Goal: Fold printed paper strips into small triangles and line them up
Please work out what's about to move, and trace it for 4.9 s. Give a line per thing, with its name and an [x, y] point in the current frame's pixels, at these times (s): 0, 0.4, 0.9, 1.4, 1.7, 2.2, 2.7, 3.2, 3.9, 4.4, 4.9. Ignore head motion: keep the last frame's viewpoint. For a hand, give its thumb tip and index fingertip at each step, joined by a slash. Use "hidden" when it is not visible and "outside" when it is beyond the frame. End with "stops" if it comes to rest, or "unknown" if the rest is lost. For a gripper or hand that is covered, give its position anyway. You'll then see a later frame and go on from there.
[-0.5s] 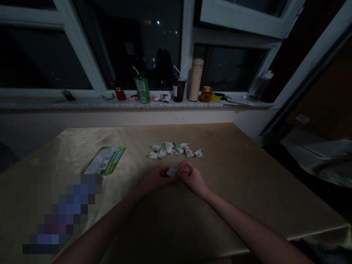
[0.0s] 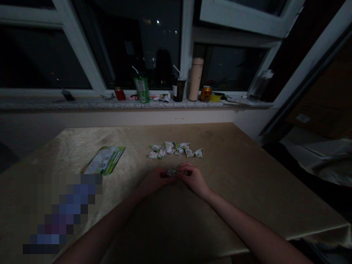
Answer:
left hand: [176, 179]/[174, 183] [175, 182]/[171, 188] [177, 182]/[175, 182] [183, 202]/[182, 183] [187, 211]/[183, 185] [186, 209]/[183, 184] [189, 212]/[184, 191] [189, 213]/[183, 191] [190, 215]/[184, 194] [190, 214]/[185, 190] [191, 214]/[186, 185]
right hand: [176, 175]/[177, 173] [174, 174]/[178, 180] [174, 175]/[180, 182] [177, 176]/[182, 180] [177, 176]/[182, 180] [177, 174]/[180, 173] [177, 186]/[171, 178] [178, 187]/[171, 176] [174, 186]/[168, 178] [175, 183]/[170, 177] [178, 171]/[182, 177]

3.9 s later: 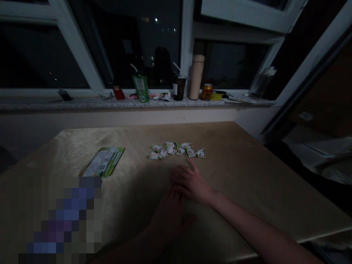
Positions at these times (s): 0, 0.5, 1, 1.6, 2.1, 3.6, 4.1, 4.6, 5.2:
left hand: [193, 217]/[187, 196] [193, 217]/[187, 191] [194, 217]/[188, 186] [182, 198]/[180, 178] [187, 205]/[181, 181] [184, 221]/[183, 185] [179, 219]/[182, 186] [176, 222]/[179, 185] [179, 224]/[181, 186]
right hand: [176, 188]/[170, 180] [178, 185]/[171, 178] [180, 172]/[183, 177] [181, 175]/[182, 177] [183, 181]/[177, 174] [185, 188]/[177, 183] [185, 191]/[176, 185] [183, 191]/[175, 186] [183, 189]/[173, 184]

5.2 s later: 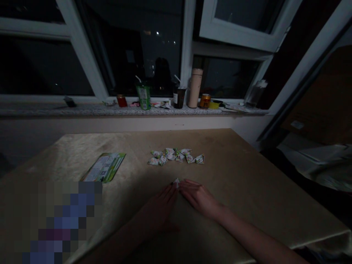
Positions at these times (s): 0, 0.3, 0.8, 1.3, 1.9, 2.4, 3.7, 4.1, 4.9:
white and green printed folded paper: [177, 183] [177, 182] [176, 186] [180, 188] [179, 186] [178, 186] [177, 191] stops
left hand: [178, 231]/[181, 192] [179, 227]/[179, 189] [178, 193]/[179, 180] [179, 192]/[182, 180] [175, 186]/[179, 183] [175, 186]/[178, 186] [176, 186]/[177, 188] stops
right hand: [183, 194]/[173, 190] [181, 195]/[173, 190] [182, 196]/[175, 190] [183, 187]/[181, 179] [179, 187]/[177, 188] [177, 189]/[176, 187] [176, 190]/[176, 191] [177, 191]/[177, 191] [178, 192]/[177, 192]

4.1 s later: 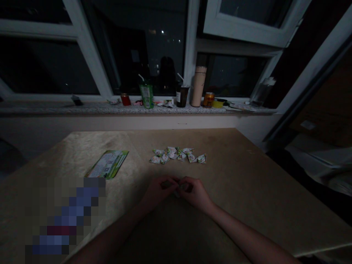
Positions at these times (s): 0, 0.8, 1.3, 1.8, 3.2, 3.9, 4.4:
left hand: [176, 186]/[177, 187] [176, 187]/[177, 189] [176, 186]/[177, 188] [176, 185]/[176, 185] [169, 184]/[178, 183] [181, 195]/[180, 188] [177, 187]/[178, 182]
right hand: [178, 189]/[178, 190] [179, 191]/[177, 191] [179, 189]/[177, 191] [180, 183]/[181, 189] [188, 182]/[179, 185] [183, 189]/[182, 187] [185, 187]/[179, 184]

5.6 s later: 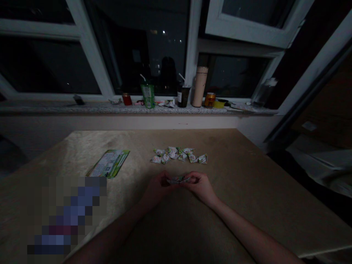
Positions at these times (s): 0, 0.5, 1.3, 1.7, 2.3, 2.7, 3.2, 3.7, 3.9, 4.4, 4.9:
left hand: [179, 185]/[170, 183] [177, 182]/[169, 181] [177, 185]/[175, 180] [177, 184]/[176, 180] [176, 182]/[176, 182] [176, 183]/[176, 179] [176, 187]/[177, 181] [175, 182]/[178, 181] [176, 184]/[178, 182] [174, 180]/[172, 184] [178, 185]/[175, 191]
right hand: [179, 185]/[184, 182] [180, 182]/[186, 183] [179, 187]/[188, 183] [178, 187]/[187, 183] [179, 185]/[188, 182] [179, 184]/[187, 180] [178, 185]/[184, 177] [184, 179]/[187, 175] [184, 176]/[188, 178] [180, 181]/[182, 179] [178, 188]/[183, 177]

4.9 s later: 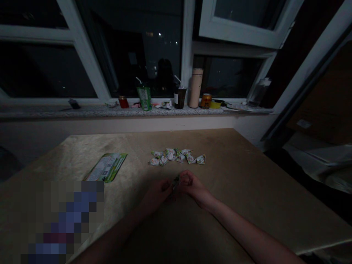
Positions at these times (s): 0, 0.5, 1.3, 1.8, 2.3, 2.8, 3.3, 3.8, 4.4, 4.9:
left hand: [176, 187]/[174, 193] [175, 183]/[175, 189] [175, 181]/[176, 186] [176, 181]/[175, 188] [178, 185]/[176, 187] [177, 184]/[177, 187] [176, 182]/[176, 186] [177, 185]/[176, 189] [176, 184]/[176, 191] [174, 180]/[178, 186]
right hand: [177, 190]/[181, 178] [178, 186]/[182, 179] [176, 186]/[176, 189] [176, 186]/[177, 188] [177, 188]/[179, 187] [181, 178]/[182, 184] [180, 179]/[179, 183] [180, 181]/[177, 183] [180, 179]/[179, 184] [181, 176]/[178, 181]

